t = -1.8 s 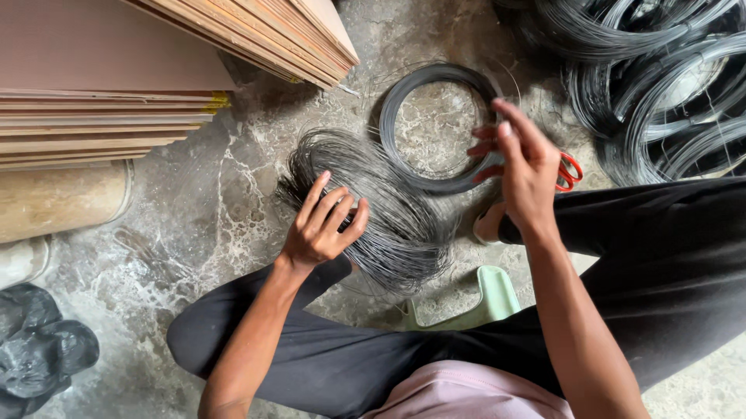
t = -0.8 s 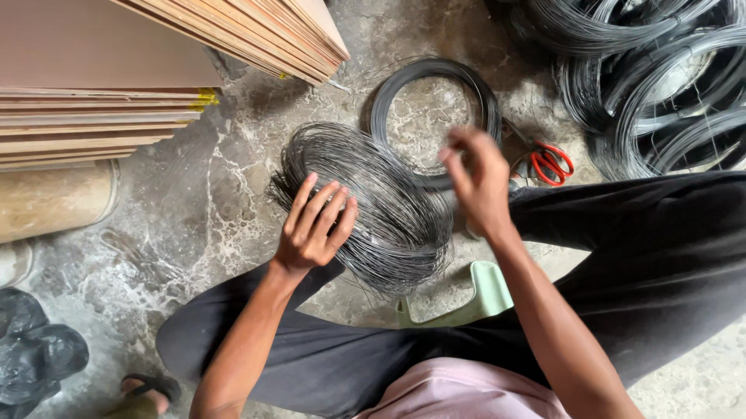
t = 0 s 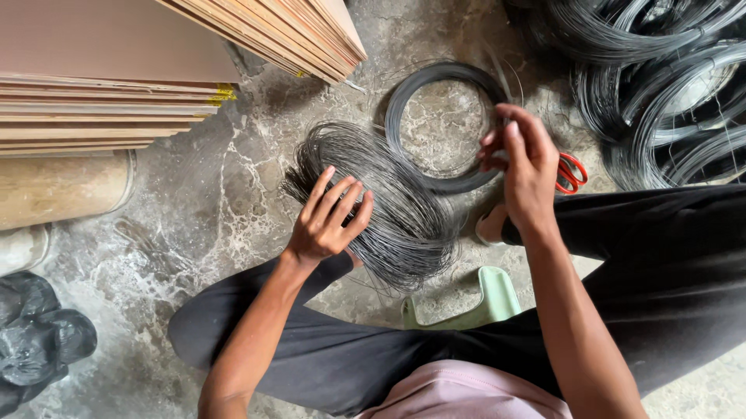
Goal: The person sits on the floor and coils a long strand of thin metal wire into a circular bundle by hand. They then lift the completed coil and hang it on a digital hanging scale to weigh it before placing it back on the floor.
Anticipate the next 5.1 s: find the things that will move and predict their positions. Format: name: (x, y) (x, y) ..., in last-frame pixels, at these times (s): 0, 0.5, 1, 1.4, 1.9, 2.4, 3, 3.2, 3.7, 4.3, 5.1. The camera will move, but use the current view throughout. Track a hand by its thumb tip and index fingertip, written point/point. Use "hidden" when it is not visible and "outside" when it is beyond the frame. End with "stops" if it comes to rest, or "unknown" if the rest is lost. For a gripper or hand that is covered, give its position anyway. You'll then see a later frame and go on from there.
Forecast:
loose bundle of thin wire loops: (373, 205) (373, 206) (374, 205) (368, 207) (370, 204) (367, 208) (372, 205) (372, 204) (373, 204) (369, 204) (382, 191)
left hand: (369, 199)/(372, 197) (355, 201)/(366, 198) (369, 202)/(366, 201) (364, 200)/(364, 201) (364, 194)/(366, 198) (371, 203)/(371, 191) (364, 197)/(364, 201) (365, 193)/(367, 199) (370, 198)/(369, 189) (369, 199)/(370, 193) (374, 181)/(390, 178)
right hand: (512, 125)/(501, 108) (400, 238)/(381, 216) (502, 136)/(550, 109) (473, 125)/(478, 112) (459, 166)/(448, 150) (396, 242)/(380, 231) (463, 145)/(472, 137) (468, 126)/(463, 122) (423, 195)/(410, 165) (433, 188)/(429, 174) (416, 210)/(404, 185)

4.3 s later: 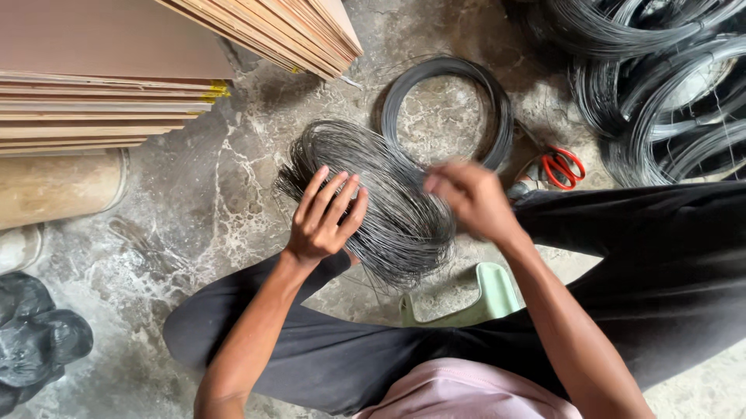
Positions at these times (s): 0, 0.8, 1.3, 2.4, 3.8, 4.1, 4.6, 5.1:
loose bundle of thin wire loops: (366, 203) (379, 189) (380, 190) (376, 191) (377, 190) (376, 191) (374, 196) (381, 190)
left hand: (366, 197)/(367, 191) (371, 179)/(387, 175) (387, 187)/(400, 177) (378, 188)/(392, 176) (385, 188)/(387, 183) (383, 190)/(391, 189) (385, 194)/(390, 182) (389, 192)/(393, 186)
right hand: (431, 186)/(426, 171) (414, 208)/(401, 182) (418, 230)/(392, 207) (411, 198)/(396, 167) (430, 158)/(415, 154) (401, 209)/(389, 184) (401, 222)/(387, 190) (459, 146)/(504, 121)

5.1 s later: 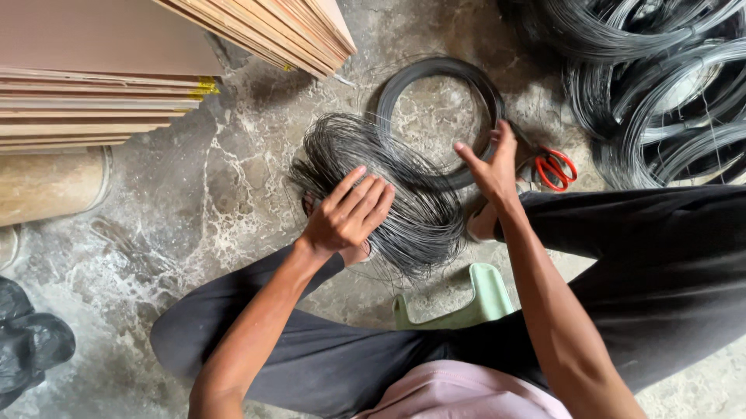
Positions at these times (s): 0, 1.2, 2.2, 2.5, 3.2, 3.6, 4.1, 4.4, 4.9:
loose bundle of thin wire loops: (379, 194) (373, 198) (383, 195) (390, 198) (389, 210) (363, 219) (371, 216) (383, 211) (364, 218)
left hand: (387, 197)/(390, 190) (377, 194)/(394, 184) (391, 195)/(398, 192) (391, 195)/(407, 190) (377, 211)/(381, 211) (345, 215)/(350, 216) (361, 202)/(373, 200) (370, 197)/(376, 187) (358, 162)/(373, 137)
right hand: (456, 148)/(501, 122) (393, 231)/(376, 223) (453, 183)/(447, 154) (421, 234)/(405, 214) (460, 129)/(473, 118) (452, 119)/(442, 120) (427, 179)/(410, 165) (386, 237)/(368, 220) (405, 231)/(419, 194)

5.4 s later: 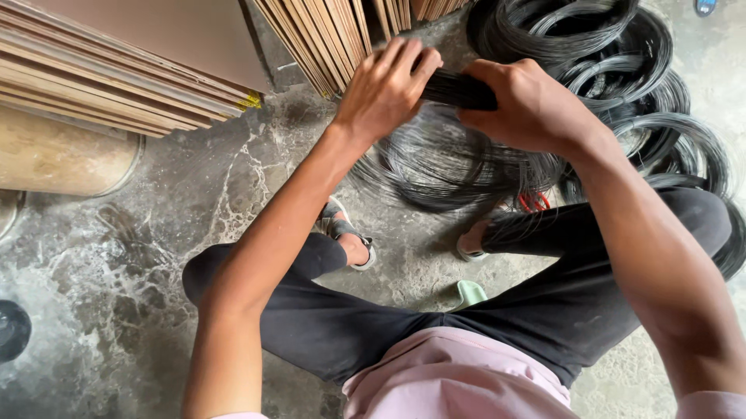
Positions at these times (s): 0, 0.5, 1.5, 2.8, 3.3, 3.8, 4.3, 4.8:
loose bundle of thin wire loops: (449, 145) (426, 148) (398, 150) (394, 76) (289, 33) outside outside outside
left hand: (417, 63)/(429, 58) (425, 114)/(425, 111) (406, 139)/(410, 137) outside outside outside unknown
right hand: (466, 116)/(461, 80) (479, 84)/(479, 89) (423, 166)/(414, 149) outside unknown

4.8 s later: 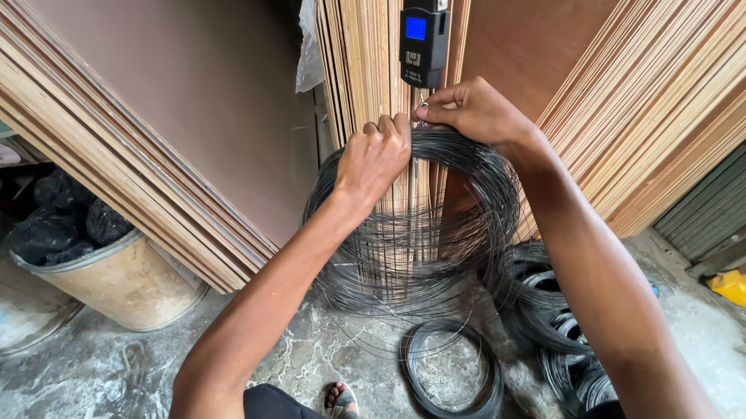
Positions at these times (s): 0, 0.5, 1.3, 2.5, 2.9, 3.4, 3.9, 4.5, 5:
black digital hanging scale: (423, 44) (428, 46) (417, 47) (417, 47) (417, 47) (417, 47) (413, 57) (422, 66) hidden
left hand: (384, 128)/(390, 128) (400, 141)/(400, 144) (384, 160)/(391, 149) (409, 168)/(395, 121) (417, 172)/(400, 124) (398, 172)/(396, 121) (383, 152)/(389, 151) (380, 142)/(388, 134) (398, 152)/(389, 120)
right hand: (415, 115)/(416, 122) (423, 113)/(417, 116) (424, 194)/(430, 148) (437, 183)/(442, 129) (438, 184)/(447, 130) (437, 183)/(443, 127) (410, 79)/(431, 60) (410, 72)/(412, 63) (415, 169)/(435, 134)

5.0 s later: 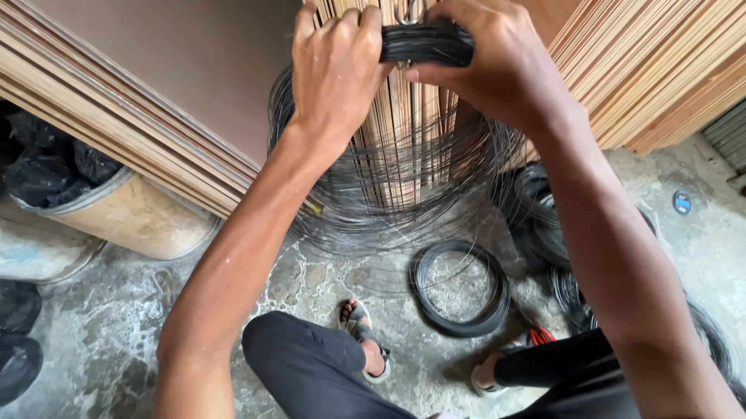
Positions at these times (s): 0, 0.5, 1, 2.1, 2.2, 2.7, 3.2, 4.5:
loose bundle of thin wire loops: (396, 140) (405, 148) (426, 154) (446, 249) (452, 259) (449, 270) (435, 258) (435, 288)
right hand: (409, 77)/(436, 20) (408, 87)/(413, 68) (427, 84)/(432, 74) (481, 220)/(470, 193) (478, 230)/(474, 210) (444, 252)/(456, 225) (501, 249)/(495, 257) (464, 278)/(480, 268)

